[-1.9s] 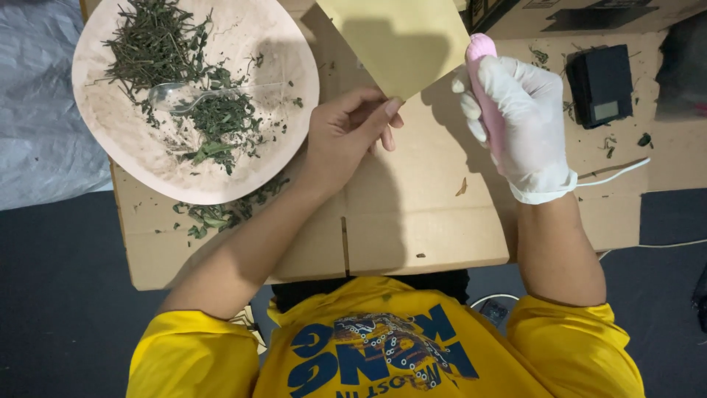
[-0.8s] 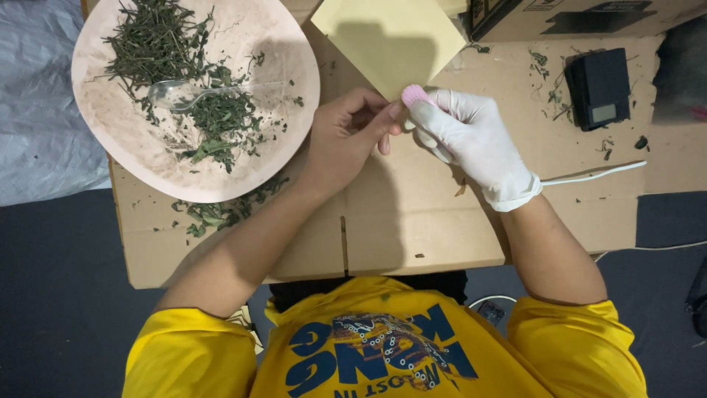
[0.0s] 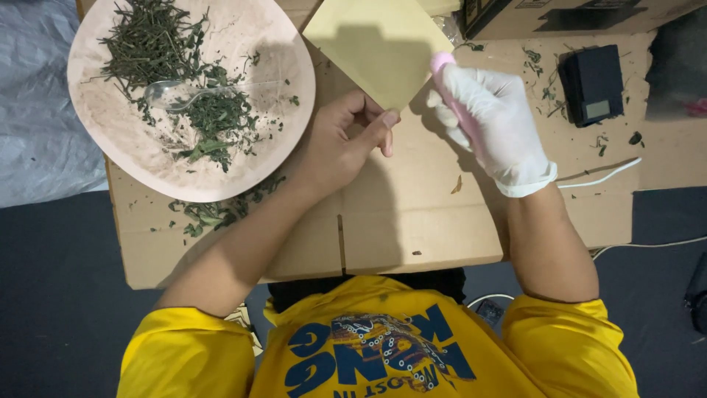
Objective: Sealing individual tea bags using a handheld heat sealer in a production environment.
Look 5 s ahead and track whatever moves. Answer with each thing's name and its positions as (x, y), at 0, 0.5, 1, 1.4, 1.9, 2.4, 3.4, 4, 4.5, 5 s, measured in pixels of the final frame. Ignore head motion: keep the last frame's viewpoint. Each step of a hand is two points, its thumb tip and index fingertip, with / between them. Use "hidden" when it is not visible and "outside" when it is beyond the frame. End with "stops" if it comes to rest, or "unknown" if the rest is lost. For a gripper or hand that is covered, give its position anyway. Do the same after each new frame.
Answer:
pink handheld heat sealer: (466, 119) (481, 109) (445, 138) (440, 139) (457, 128) (475, 114) (442, 143) (446, 142) (464, 127) (477, 114)
right hand: (439, 61)/(434, 114) (459, 40)/(461, 100) (395, 93)/(403, 129) (393, 98)/(400, 129) (425, 70)/(421, 120) (450, 50)/(472, 113) (397, 103)/(400, 134) (405, 97)/(404, 119) (436, 68)/(439, 123) (458, 51)/(466, 102)

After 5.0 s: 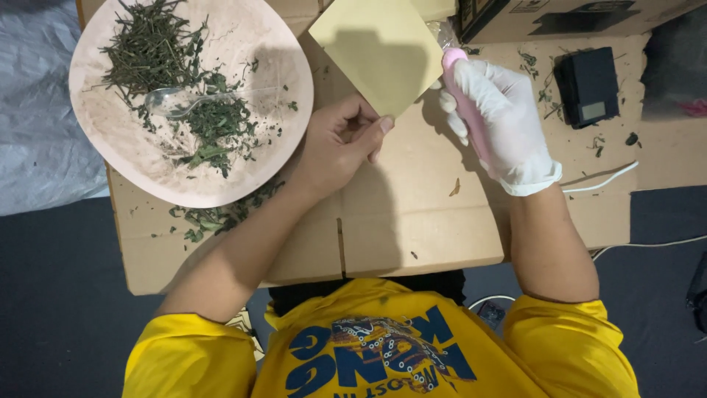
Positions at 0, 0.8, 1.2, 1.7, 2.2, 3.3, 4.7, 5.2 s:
pink handheld heat sealer: (474, 117) (438, 145) (459, 129) (470, 119) (443, 150) (473, 124) (473, 131) (485, 124)
tan paper tea pouch: (380, 49) (374, 46) (376, 49) (377, 49) (378, 49) (389, 57) (391, 56) (395, 58)
left hand: (389, 122)/(380, 135) (391, 118)/(393, 130) (392, 122)/(381, 138) (391, 122)/(381, 139) (394, 122)/(393, 132) (400, 131)/(389, 147) stops
right hand: (454, 56)/(463, 106) (399, 109)/(400, 136) (429, 73)/(433, 125) (452, 52)/(458, 103) (395, 113)/(399, 136) (456, 57)/(476, 117) (451, 70)/(463, 122) (475, 54)/(464, 108)

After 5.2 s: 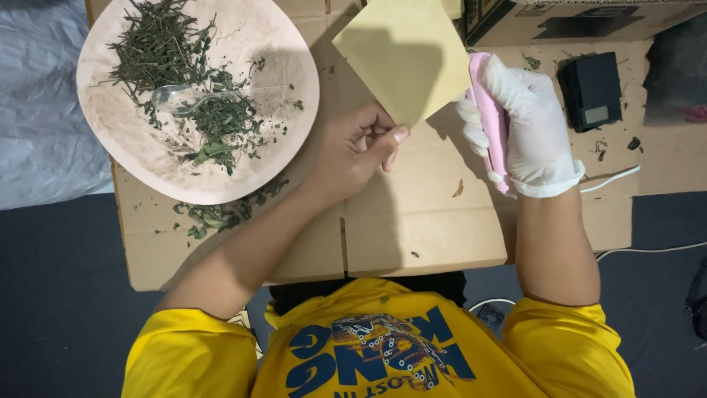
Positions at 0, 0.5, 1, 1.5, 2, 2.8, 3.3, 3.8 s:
pink handheld heat sealer: (492, 124) (474, 136) (453, 155) (466, 140) (508, 118) (469, 137) (448, 133) (467, 131)
tan paper tea pouch: (403, 57) (380, 46) (402, 56) (400, 57) (401, 58) (398, 54) (383, 70) (399, 78)
left hand: (404, 131)/(395, 145) (391, 120)/(390, 132) (404, 130)/(404, 138) (403, 130)/(404, 140) (397, 131)/(390, 142) (404, 126)/(398, 136) (422, 102)/(417, 85) (443, 85)/(431, 85)
right hand: (483, 54)/(471, 108) (436, 95)/(427, 118) (405, 115)/(416, 142) (438, 87)/(442, 135) (541, 35)/(509, 62) (442, 82)/(460, 128) (413, 115)/(455, 141) (426, 116)/(466, 142)

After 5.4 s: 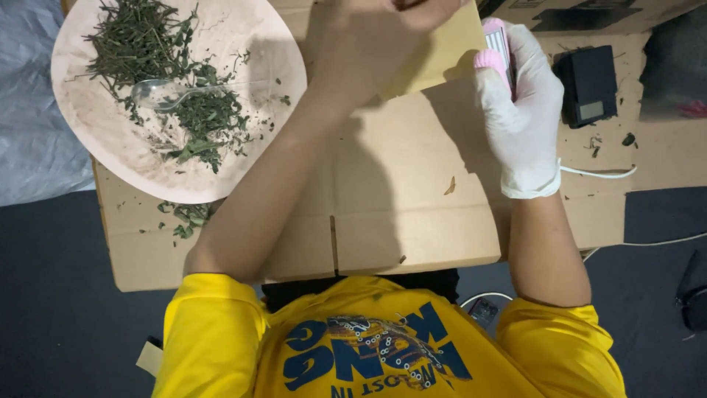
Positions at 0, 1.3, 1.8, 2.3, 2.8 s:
pink handheld heat sealer: (504, 84) (472, 100) (429, 123) stops
tan paper tea pouch: (428, 44) (414, 16) (434, 23) (482, 25) (513, 8)
left hand: (405, 7)/outside (442, 33)/(428, 16) (388, 38)/outside outside (448, 5)/(428, 4)
right hand: (485, 53)/(480, 40) (448, 63)/(446, 98) (380, 111)/(421, 111) (520, 46)/(510, 72) (547, 34)/(544, 38)

